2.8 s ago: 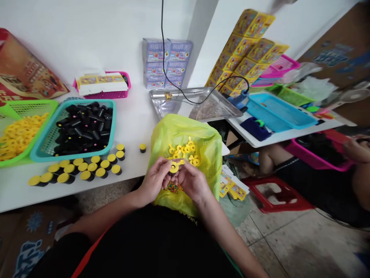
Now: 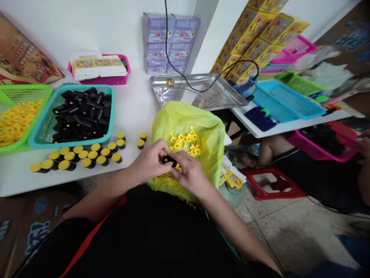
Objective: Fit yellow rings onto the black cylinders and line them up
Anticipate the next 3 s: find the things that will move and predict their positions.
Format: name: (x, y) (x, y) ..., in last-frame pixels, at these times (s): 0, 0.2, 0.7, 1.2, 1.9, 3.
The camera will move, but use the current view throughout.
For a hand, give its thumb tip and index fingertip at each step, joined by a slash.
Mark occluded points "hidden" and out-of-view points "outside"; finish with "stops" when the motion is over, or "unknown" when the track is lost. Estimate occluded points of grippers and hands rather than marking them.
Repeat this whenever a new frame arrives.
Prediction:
black cylinder: (169, 161) (179, 169) (173, 163) (173, 158) (173, 164) (178, 162)
yellow ring cap: hidden hidden hidden (195, 162) (181, 162) (177, 159)
left hand: (172, 164)/(169, 155) (169, 155)/(166, 154) (169, 161)/(171, 156) (180, 162)/(177, 157) (182, 169)/(178, 163) (186, 161)/(181, 161)
right hand: (168, 166)/(163, 155) (180, 171)/(176, 168) (170, 168)/(171, 161) (191, 164)/(191, 163) (189, 158)/(186, 158) (179, 162)/(177, 160)

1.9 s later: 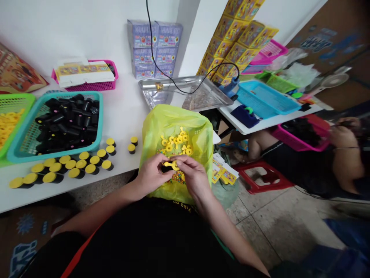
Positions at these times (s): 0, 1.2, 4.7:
black cylinder: (165, 167) (172, 164) (163, 170)
left hand: (174, 171)/(170, 166) (176, 163)/(173, 163) (178, 165)/(171, 166)
right hand: (180, 160)/(177, 161) (170, 164)/(168, 163) (154, 178)/(162, 162)

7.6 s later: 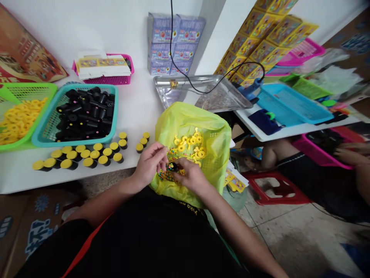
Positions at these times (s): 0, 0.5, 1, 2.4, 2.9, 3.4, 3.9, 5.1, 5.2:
black cylinder: (173, 167) (184, 167) (178, 159) (178, 167) (180, 165) (186, 167) (183, 164) (142, 128) (138, 129)
yellow ring cap: hidden hidden hidden (185, 167) (187, 164) (187, 165) (185, 159) (147, 126) (139, 126)
left hand: (169, 150)/(166, 155) (186, 173)/(190, 162) (186, 162)/(179, 160) (191, 174)/(181, 168) (193, 171)/(181, 166) (190, 160)/(182, 167) (186, 155)/(179, 163) (152, 133)/(152, 127) (141, 130)/(143, 125)
right hand: (172, 172)/(171, 167) (183, 172)/(186, 166) (190, 169)/(190, 167) (185, 163)/(189, 167) (188, 160)/(189, 166) (190, 160)/(188, 165) (187, 167)/(185, 156) (182, 161)/(180, 159) (180, 164)/(182, 163)

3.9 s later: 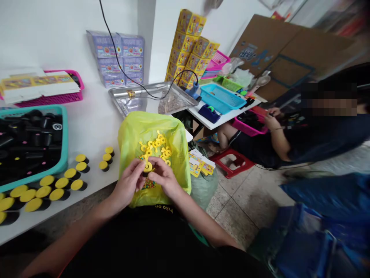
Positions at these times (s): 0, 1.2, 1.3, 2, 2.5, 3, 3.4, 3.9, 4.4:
black cylinder: (146, 171) (102, 146) (99, 147) (98, 157) stops
yellow ring cap: (147, 166) (107, 142) (101, 144) (97, 154) stops
black cylinder: hidden hidden hidden hidden hidden (141, 174) (142, 181) (148, 172) (148, 172)
left hand: (147, 162)/(145, 171) (113, 149)/(113, 142) (103, 148)/(104, 142) (52, 147)/(51, 147) (42, 143)/(24, 153) (148, 173)/(141, 173) (136, 162)/(133, 165) (152, 178)/(156, 166) (159, 176)/(153, 170)
right hand: (149, 173)/(148, 163) (148, 168)/(148, 166) (149, 171)/(152, 169) (147, 175)/(149, 172) (145, 172)/(148, 171) (148, 178)/(144, 173) (144, 183)/(138, 181) (149, 179)/(149, 171) (170, 176)/(169, 175)

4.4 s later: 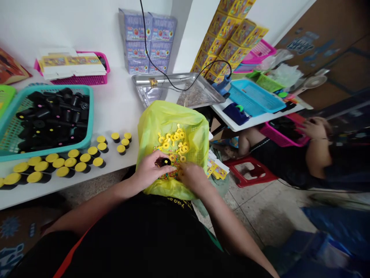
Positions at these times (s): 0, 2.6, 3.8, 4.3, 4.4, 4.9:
black cylinder: (164, 162) (166, 163) (173, 163) (167, 167) (163, 167) (170, 163)
left hand: (175, 168)/(169, 161) (173, 162)/(171, 163) (165, 155)/(165, 162) unknown
right hand: (182, 171)/(181, 169) (176, 157)/(167, 161) (165, 168)/(168, 158) (152, 164)/(159, 158) (149, 164)/(156, 158) (170, 155)/(166, 161)

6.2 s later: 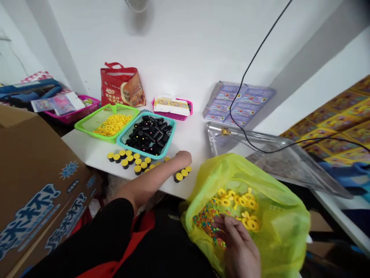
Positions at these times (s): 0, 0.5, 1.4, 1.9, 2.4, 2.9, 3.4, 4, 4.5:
black cylinder: (191, 159) (183, 158) stops
yellow ring cap: (194, 157) (184, 155) stops
black cylinder: hidden hidden (201, 160) (237, 227) (213, 222) (220, 231) (234, 221) (228, 216) (227, 217)
left hand: (195, 163)/(192, 158) (168, 139)/(162, 140) (199, 158)/(193, 158) (230, 201)/(221, 204) (225, 197)/(217, 199) (228, 199)/(219, 203) (236, 229)/(238, 216) (242, 232)/(233, 218) (240, 234)/(232, 219)
right hand: (225, 217)/(224, 220) (226, 216)/(223, 219) (222, 211)/(226, 211) (228, 226)/(231, 222) (206, 225)/(206, 217) (215, 233)/(212, 226) (228, 226)/(232, 221) (227, 223)/(224, 217) (247, 229)/(245, 225)

